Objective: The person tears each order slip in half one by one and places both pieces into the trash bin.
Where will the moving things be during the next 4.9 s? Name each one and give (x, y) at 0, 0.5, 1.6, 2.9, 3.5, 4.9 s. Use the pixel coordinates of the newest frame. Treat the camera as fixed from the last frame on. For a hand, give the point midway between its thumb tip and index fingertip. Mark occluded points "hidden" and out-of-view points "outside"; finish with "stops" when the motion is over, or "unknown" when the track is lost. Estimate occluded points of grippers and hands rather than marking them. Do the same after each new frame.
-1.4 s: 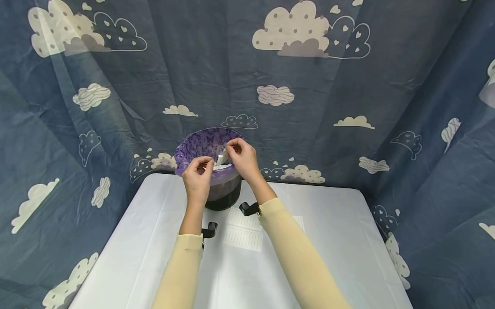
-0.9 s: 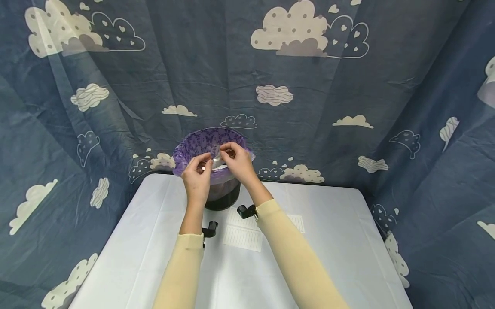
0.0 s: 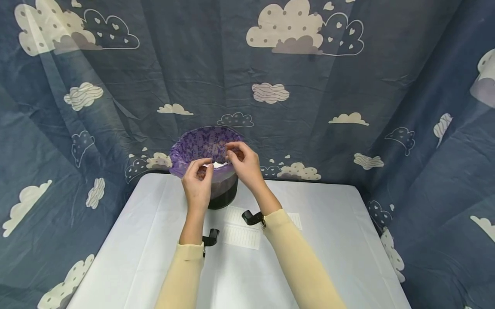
left hand: (220, 162) (227, 182) (235, 212) (247, 228) stops
right hand: (235, 149) (253, 172) (265, 212) (255, 227) stops

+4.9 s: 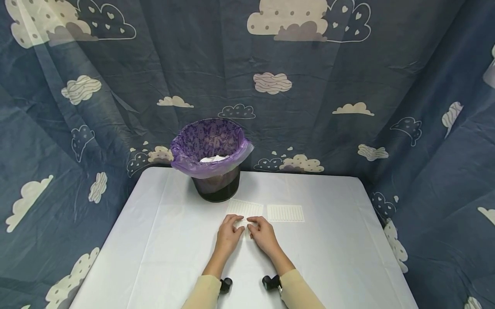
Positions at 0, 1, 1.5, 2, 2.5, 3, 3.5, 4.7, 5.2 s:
white printed order slip: (245, 229) (248, 233) (255, 224) (262, 215) (262, 213) (263, 212) (263, 212) (265, 210) (265, 208)
left hand: (251, 222) (256, 222) (262, 215) (269, 207) (270, 204) (271, 203) (268, 201) (267, 202) (263, 202)
right hand: (255, 221) (260, 222) (266, 215) (272, 207) (274, 205) (274, 204) (277, 202) (283, 201) (287, 200)

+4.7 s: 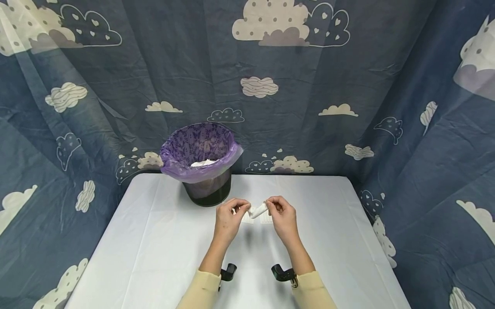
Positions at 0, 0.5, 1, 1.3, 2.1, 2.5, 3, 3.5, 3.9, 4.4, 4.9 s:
white printed order slip: (255, 211) (255, 209) (257, 208) (259, 211) (251, 210) (244, 199) (233, 176) (219, 161) (216, 158) (212, 157) (211, 155)
left hand: (257, 204) (254, 204) (250, 203) (246, 203) (243, 199) (237, 193) (224, 178) (211, 163) (208, 159) (205, 156) (204, 154)
right hand: (273, 202) (277, 201) (281, 200) (282, 202) (271, 200) (266, 188) (256, 166) (244, 151) (238, 147) (230, 147) (230, 144)

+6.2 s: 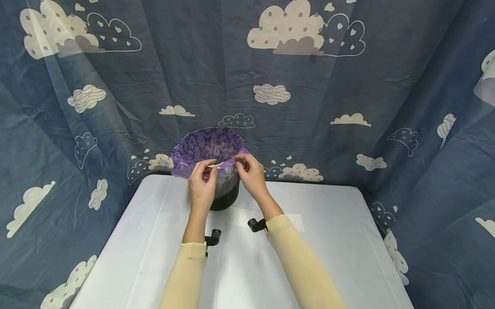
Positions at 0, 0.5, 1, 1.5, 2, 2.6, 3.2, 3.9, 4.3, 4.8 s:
left hand: (224, 164) (239, 178) (252, 194) (263, 199) (274, 206) (280, 212) (284, 216) (287, 219) stops
right hand: (243, 160) (251, 175) (265, 190) (276, 197) (286, 205) (295, 212) (294, 216) stops

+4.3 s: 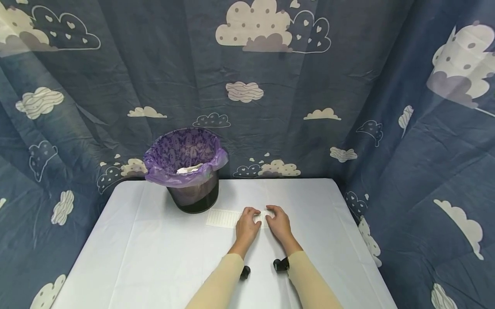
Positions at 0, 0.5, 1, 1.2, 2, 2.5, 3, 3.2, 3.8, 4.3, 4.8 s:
white printed order slip: (263, 218) (263, 217) (264, 218) (264, 219) (260, 224) (246, 225) (232, 223) (225, 225) (208, 233) (204, 240) (206, 241)
left hand: (267, 217) (268, 214) (270, 214) (270, 214) (267, 216) (259, 210) (251, 206) (249, 206) (243, 207) stops
right hand: (274, 211) (273, 211) (273, 211) (273, 213) (269, 215) (260, 211) (253, 206) (250, 206) (245, 207) stops

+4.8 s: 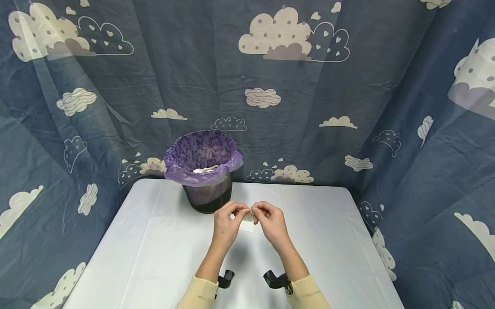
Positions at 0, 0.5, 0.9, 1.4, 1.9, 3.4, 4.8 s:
white printed order slip: (250, 215) (249, 215) (248, 215) (249, 215) (249, 213) (245, 207) (213, 164)
left hand: (256, 209) (254, 208) (253, 208) (252, 207) (251, 207) (240, 200) (214, 158)
right hand: (258, 208) (258, 207) (257, 208) (259, 207) (262, 206) (265, 199) (227, 157)

